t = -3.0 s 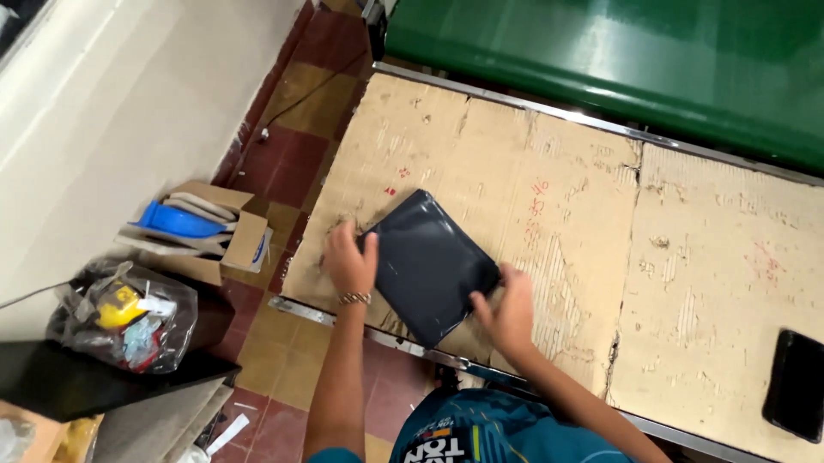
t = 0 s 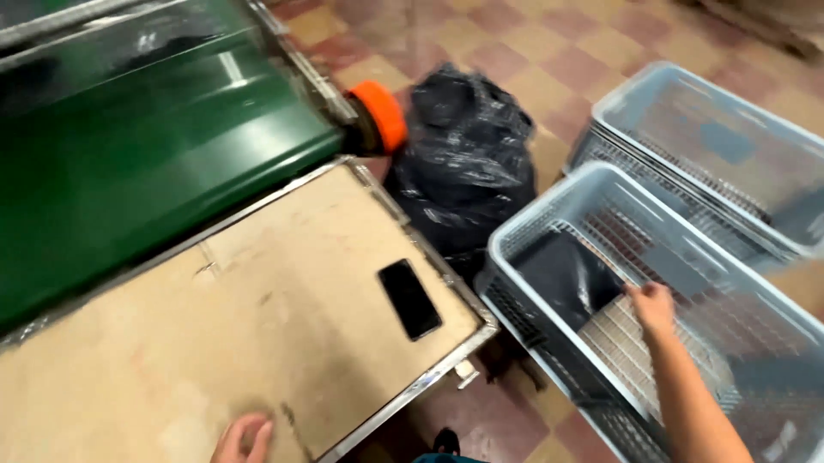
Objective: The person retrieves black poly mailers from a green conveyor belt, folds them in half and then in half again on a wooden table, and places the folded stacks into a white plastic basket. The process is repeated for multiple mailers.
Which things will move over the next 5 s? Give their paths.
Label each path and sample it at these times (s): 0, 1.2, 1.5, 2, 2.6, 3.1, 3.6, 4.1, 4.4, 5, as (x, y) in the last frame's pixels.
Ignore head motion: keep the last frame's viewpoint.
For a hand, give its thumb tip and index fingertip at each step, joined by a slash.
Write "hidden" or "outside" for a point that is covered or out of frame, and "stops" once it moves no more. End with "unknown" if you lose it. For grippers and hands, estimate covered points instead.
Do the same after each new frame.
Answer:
black poly mailer: hidden outside outside outside outside (190, 220) (288, 265) stops
left hand: (266, 425)/(264, 419) outside (103, 427)/(106, 427) (80, 329)/(90, 333) (18, 308)/(50, 304) outside/(5, 452) outside outside outside (77, 451)/(38, 444)
right hand: (624, 283)/(631, 301) (267, 399)/(272, 371) (251, 341)/(261, 329) (254, 245)/(256, 244) (242, 192)/(244, 200) (306, 328)/(310, 328) outside (156, 374)/(177, 353) (198, 414)/(211, 412) (134, 341)/(137, 308)

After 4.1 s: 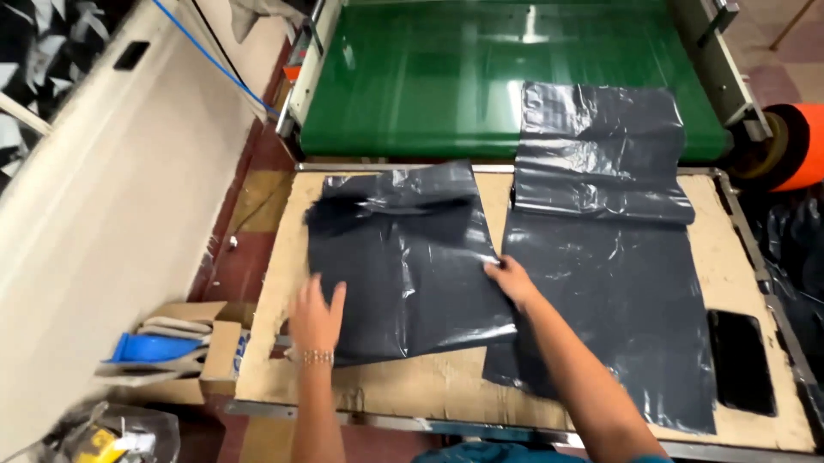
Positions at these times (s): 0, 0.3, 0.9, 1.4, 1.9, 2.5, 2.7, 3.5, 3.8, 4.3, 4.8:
black poly mailer: (402, 273) (402, 263) (400, 277) (406, 278) (405, 308) (408, 317) (401, 329) (356, 340) (346, 328) stops
black poly mailer: (603, 251) (603, 251) (603, 251) (603, 251) (603, 251) (603, 251) (603, 251) (587, 245) (590, 234) (593, 213) (588, 307)
left hand: (341, 285)/(318, 276) (320, 353)/(316, 360) (405, 283)/(388, 260) (409, 249)/(393, 223) (313, 259)/(353, 267) (342, 382)/(340, 376) (376, 429)/(367, 424) (344, 320)/(333, 307) (534, 410)/(549, 352) (531, 313)/(532, 298) outside
right hand: (478, 267)/(489, 259) (502, 323)/(514, 330) (471, 230)/(486, 205) (455, 190)/(471, 197) (473, 289)/(472, 287) (431, 387)/(419, 332) (389, 411)/(377, 381) (672, 387)/(704, 396) (664, 375)/(679, 387) (673, 340)/(679, 346) (644, 399)/(644, 381)

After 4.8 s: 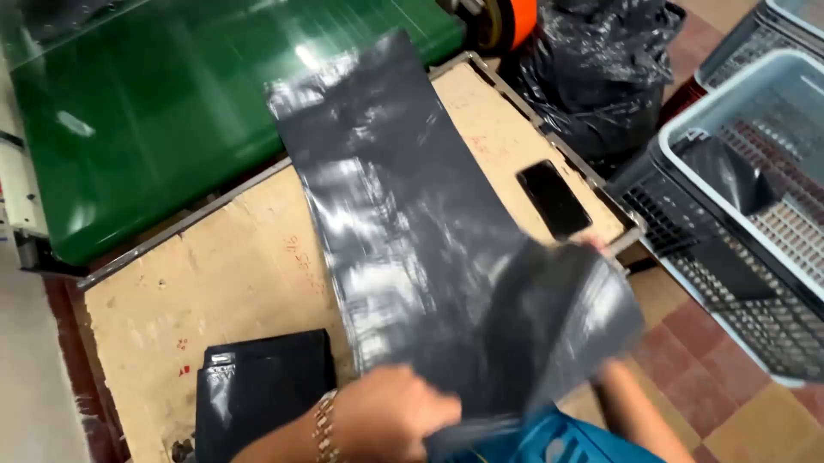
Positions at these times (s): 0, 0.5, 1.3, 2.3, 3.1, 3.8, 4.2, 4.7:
black poly mailer: (264, 390) (264, 390) (264, 390) (264, 390) (264, 390) (297, 388) (313, 352) (311, 353)
black poly mailer: (418, 244) (406, 233) (406, 217) (426, 252) (473, 254) (471, 279) (461, 288) (283, 373)
left hand: (416, 441)/(430, 422) (238, 179)/(285, 176) (360, 181)/(383, 184) (396, 333)/(394, 331) (431, 226)/(406, 229) (241, 361)/(216, 366) (194, 391)/(186, 397) (190, 434)/(176, 433)
right hand: (475, 306)/(470, 289) (465, 145)/(460, 133) (399, 113)/(400, 98) (420, 327)/(398, 291) (509, 270)/(504, 278) (485, 251)/(489, 250) (440, 275)/(438, 272) (278, 381)/(280, 369)

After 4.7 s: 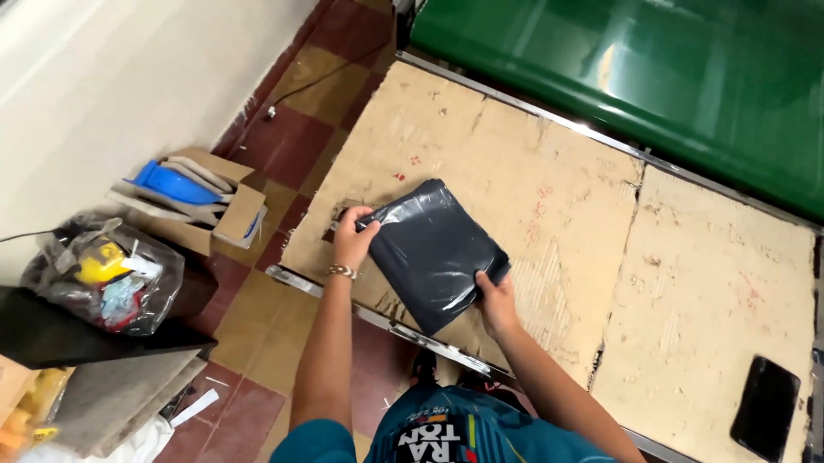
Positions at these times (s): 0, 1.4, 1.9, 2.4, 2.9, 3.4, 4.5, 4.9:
black poly mailer: (435, 260) (542, 305) outside outside hidden hidden hidden hidden
black poly mailer: (434, 255) (735, 391) outside outside hidden hidden hidden hidden
left hand: (379, 221)/(370, 209) (665, 322)/(675, 278) unknown
right hand: (474, 267)/(479, 261) (776, 424)/(775, 411) outside outside outside (607, 282)/(636, 268) outside/(774, 317) (627, 269)/(628, 272)

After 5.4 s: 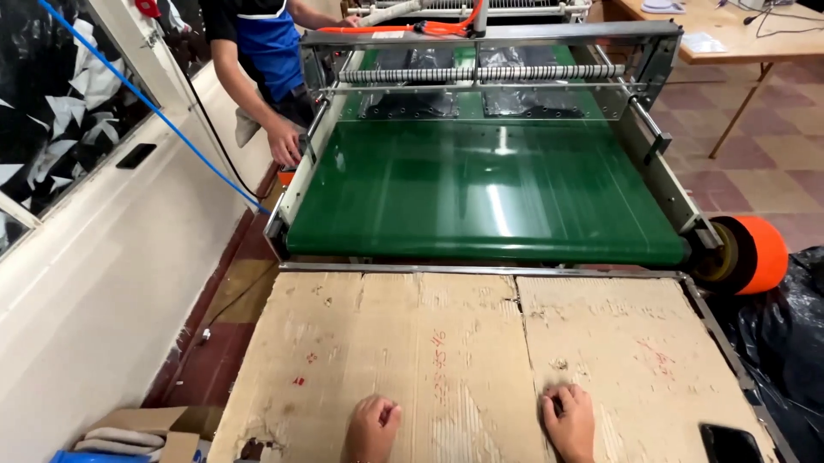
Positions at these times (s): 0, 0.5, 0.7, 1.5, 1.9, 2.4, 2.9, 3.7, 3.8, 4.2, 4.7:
black poly mailer: (412, 85) (412, 85) (412, 85) (412, 85) (412, 85) (397, 207) (351, 354) (363, 383) (367, 379) (374, 373) (363, 387)
black poly mailer: (525, 82) (525, 82) (525, 82) (525, 82) (525, 82) (564, 210) (590, 324) (595, 335) stops
left hand: (396, 409)/(388, 421) (397, 408)/(390, 420) (398, 407)/(391, 419) (409, 292)/(411, 301) (394, 268)/(400, 276) (375, 268)/(382, 284) outside outside outside (346, 419)/(338, 409) outside
right hand: (544, 398)/(548, 398) (545, 397)/(549, 398) (544, 396)/(548, 397) (568, 317)/(567, 315) (566, 280)/(560, 282) (562, 281)/(559, 290) outside outside outside outside outside

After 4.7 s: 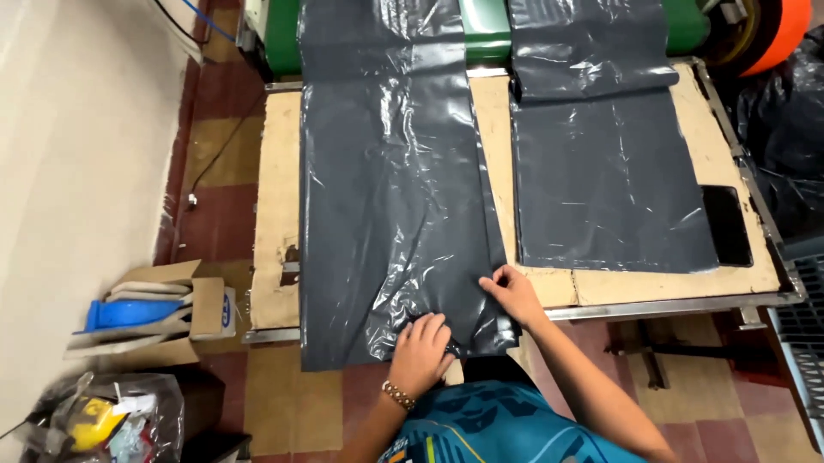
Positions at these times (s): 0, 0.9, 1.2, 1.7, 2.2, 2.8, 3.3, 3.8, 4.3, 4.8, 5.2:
black poly mailer: (397, 180) (452, 273) (419, 169) (421, 121) (419, 119) (433, 170) (440, 176) (448, 185) (440, 219) (411, 234) (458, 202)
black poly mailer: (603, 126) (603, 126) (603, 126) (603, 126) (603, 126) (603, 126) (603, 126) (603, 126) (603, 126) (588, 135) (592, 123)
right hand: (481, 279)/(495, 286) (638, 315)/(615, 305) (500, 132)/(504, 127) (457, 111)/(477, 94) (445, 93)/(452, 82) (516, 199)/(502, 197) (420, 194)/(429, 163) (412, 289)/(401, 249) (476, 257)/(460, 262) (651, 247)/(657, 244) (604, 260)/(624, 229)

